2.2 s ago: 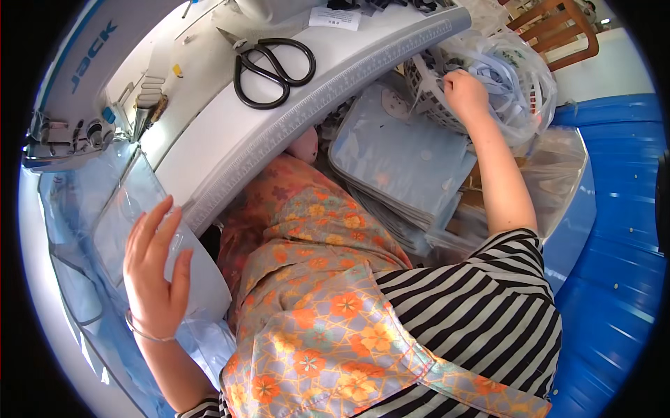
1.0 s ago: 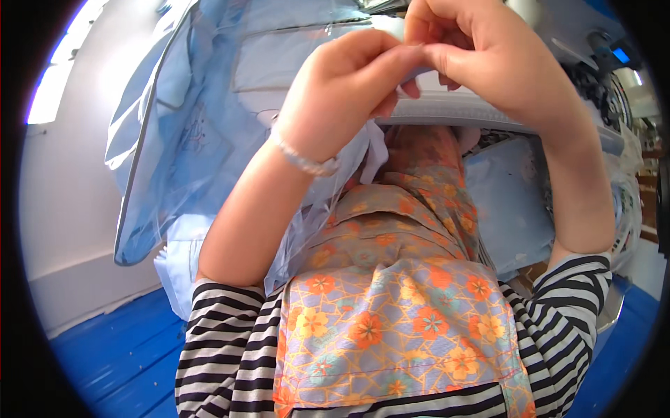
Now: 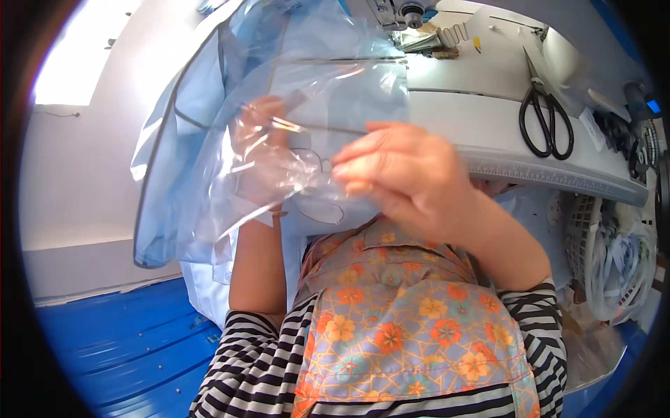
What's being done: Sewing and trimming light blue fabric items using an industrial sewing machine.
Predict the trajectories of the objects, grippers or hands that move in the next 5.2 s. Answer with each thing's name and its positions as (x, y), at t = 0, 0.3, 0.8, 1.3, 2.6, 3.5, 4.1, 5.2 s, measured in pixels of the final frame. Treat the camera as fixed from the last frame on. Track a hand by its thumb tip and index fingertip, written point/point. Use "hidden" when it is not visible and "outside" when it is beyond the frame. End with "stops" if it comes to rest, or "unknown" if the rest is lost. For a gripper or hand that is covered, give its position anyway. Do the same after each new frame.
light blue fabric cover with clear plastic panel: (272, 131) (254, 125) (261, 137) (265, 140) (256, 121) (264, 114) stops
short pale blue ribbon strip: (292, 101) (350, 69) hidden hidden hidden hidden hidden hidden
left hand: (281, 115)/(282, 100) (343, 67)/(345, 63) (374, 59)/(368, 57) (377, 59)/(371, 54) (372, 75)/(387, 64) (370, 72)/(387, 46) (373, 74)/(390, 55) (378, 74)/(389, 54)
right hand: (349, 185)/(343, 173) (388, 174)/(375, 155) (394, 101)/(386, 70) (388, 100)/(379, 80) (410, 173)/(385, 137) (412, 62)/(408, 49) (415, 54)/(409, 43) (428, 28)/(426, 15)

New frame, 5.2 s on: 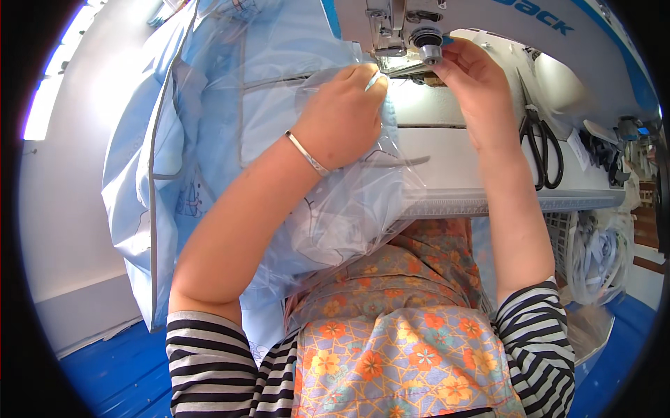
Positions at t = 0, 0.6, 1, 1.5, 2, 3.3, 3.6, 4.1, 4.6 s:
light blue fabric cover with clear plastic panel: (246, 152) (244, 150) (242, 162) (241, 161) (243, 152) (314, 158) (288, 185) (248, 182) (240, 195)
left hand: (372, 105)/(384, 82) (373, 117)/(384, 89) (378, 152)/(381, 125) (351, 185)/(357, 156) (361, 162)/(381, 111) (378, 21)/(389, 16) (350, 14)/(366, 7) (316, 66)/(323, 42) (271, 156)/(275, 109)
right hand: (435, 60)/(431, 43) (435, 94)/(435, 82) (416, 192)/(421, 180) (398, 221)/(377, 200) (401, 203)/(383, 193) (411, 156)/(398, 139) (410, 159)/(390, 139) (407, 182)/(383, 149) (387, 191)/(381, 202)

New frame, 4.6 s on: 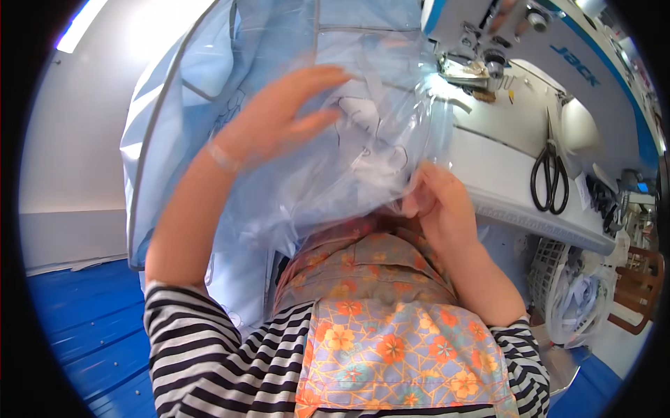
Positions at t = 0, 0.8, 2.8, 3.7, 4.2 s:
light blue fabric cover with clear plastic panel: (288, 141) (255, 137) (283, 110) (295, 93) (299, 93)
left hand: (327, 117)/(343, 78) (194, 29)/(178, 14) (426, 120)/(436, 103) (421, 106)/(434, 85) (421, 104)/(436, 89)
right hand: (424, 175)/(416, 183) (401, 144)/(388, 119) (407, 184)/(400, 160) (413, 170)/(411, 146) (426, 166)/(417, 147)

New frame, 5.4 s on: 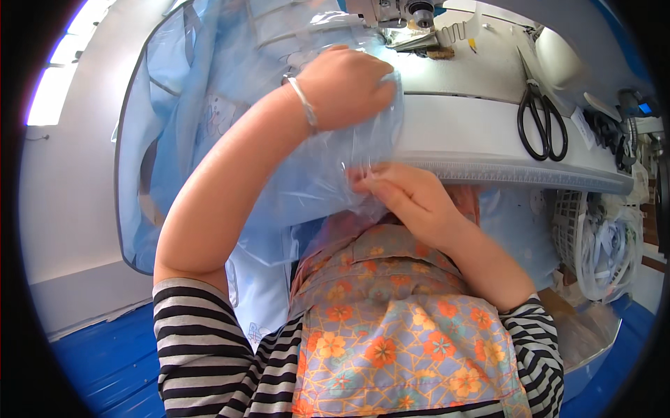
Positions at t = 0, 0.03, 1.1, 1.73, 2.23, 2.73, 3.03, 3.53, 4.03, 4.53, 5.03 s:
light blue fabric cover with clear plastic panel: (241, 115) (241, 117) (243, 162) (240, 135) (254, 141) (264, 140) (242, 145) (259, 134) (246, 164) (250, 154) (247, 137)
left hand: (383, 98)/(385, 78) (384, 106)/(384, 84) (392, 149)/(392, 100) (359, 114)/(388, 81) (331, 88)/(360, 67) (230, 162)/(222, 145) (165, 88)/(170, 83) (243, 88)/(239, 58) (376, 160)/(368, 127) (373, 148)/(380, 130) (388, 136)/(384, 111)
right hand: (384, 190)/(363, 186) (380, 201)/(358, 191) (405, 217)/(388, 203) (405, 185)/(386, 170) (416, 145)/(392, 132) (383, 232)/(350, 242) (342, 275)/(340, 281) (373, 203)/(366, 185) (387, 245)/(383, 221) (399, 221)/(381, 214) (407, 212)/(384, 195)

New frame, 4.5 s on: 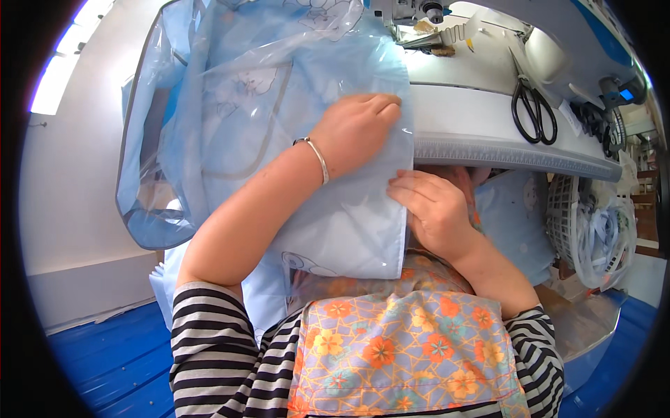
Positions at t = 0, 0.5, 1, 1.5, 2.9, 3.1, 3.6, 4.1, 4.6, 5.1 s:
light blue fabric cover with clear plastic panel: (267, 131) (264, 115) (266, 105) (310, 94) (282, 93) (271, 108) (263, 112) (268, 111) (266, 109) (272, 100)
short pale blue ribbon strip: hidden hidden hidden hidden (432, 58) (409, 60) hidden hidden hidden hidden
left hand: (384, 131)/(391, 115) (398, 121)/(394, 99) (396, 101)/(396, 74) (392, 152)/(396, 109) (386, 88)/(390, 88) (379, 107)/(385, 105) (398, 74)/(400, 68) (382, 83)/(396, 65) (381, 81)/(396, 62) (392, 90)/(397, 72)
right hand: (410, 200)/(394, 190) (416, 192)/(395, 174) (422, 160)/(403, 140) (492, 177)/(489, 164) (364, 129)/(352, 118) (372, 162)/(354, 149) (354, 127)/(348, 87) (397, 156)/(380, 121) (425, 153)/(406, 134) (422, 146)/(400, 120)

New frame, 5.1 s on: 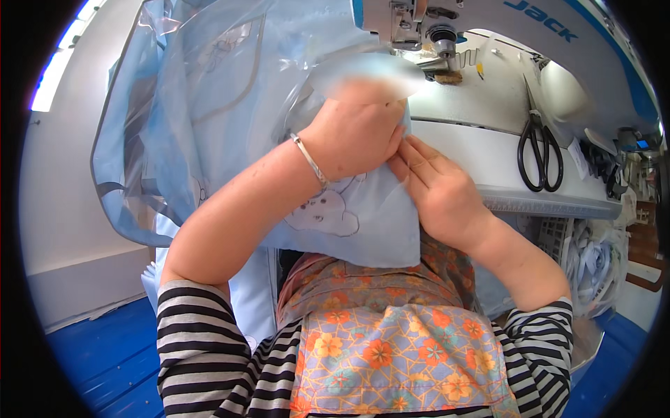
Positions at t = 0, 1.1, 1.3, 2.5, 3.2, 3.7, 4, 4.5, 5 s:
light blue fabric cover with clear plastic panel: (251, 125) (238, 143) (242, 140) (208, 112) (196, 115) (206, 127) (233, 199) stops
left hand: (387, 115)/(395, 93) (395, 151)/(398, 124) (392, 196)/(395, 161) (364, 112)/(374, 100) (258, 127)/(272, 84) (204, 185)/(213, 171) (324, 312)/(311, 296) (340, 75)/(341, 75) (357, 147)/(368, 117)
right hand: (415, 183)/(393, 153) (402, 203)/(386, 187) (413, 196)/(398, 175) (413, 113)/(395, 95) (405, 113)/(392, 103) (404, 129)/(389, 108) (368, 232)/(345, 220) (394, 244)/(371, 240) (400, 201)/(376, 192)

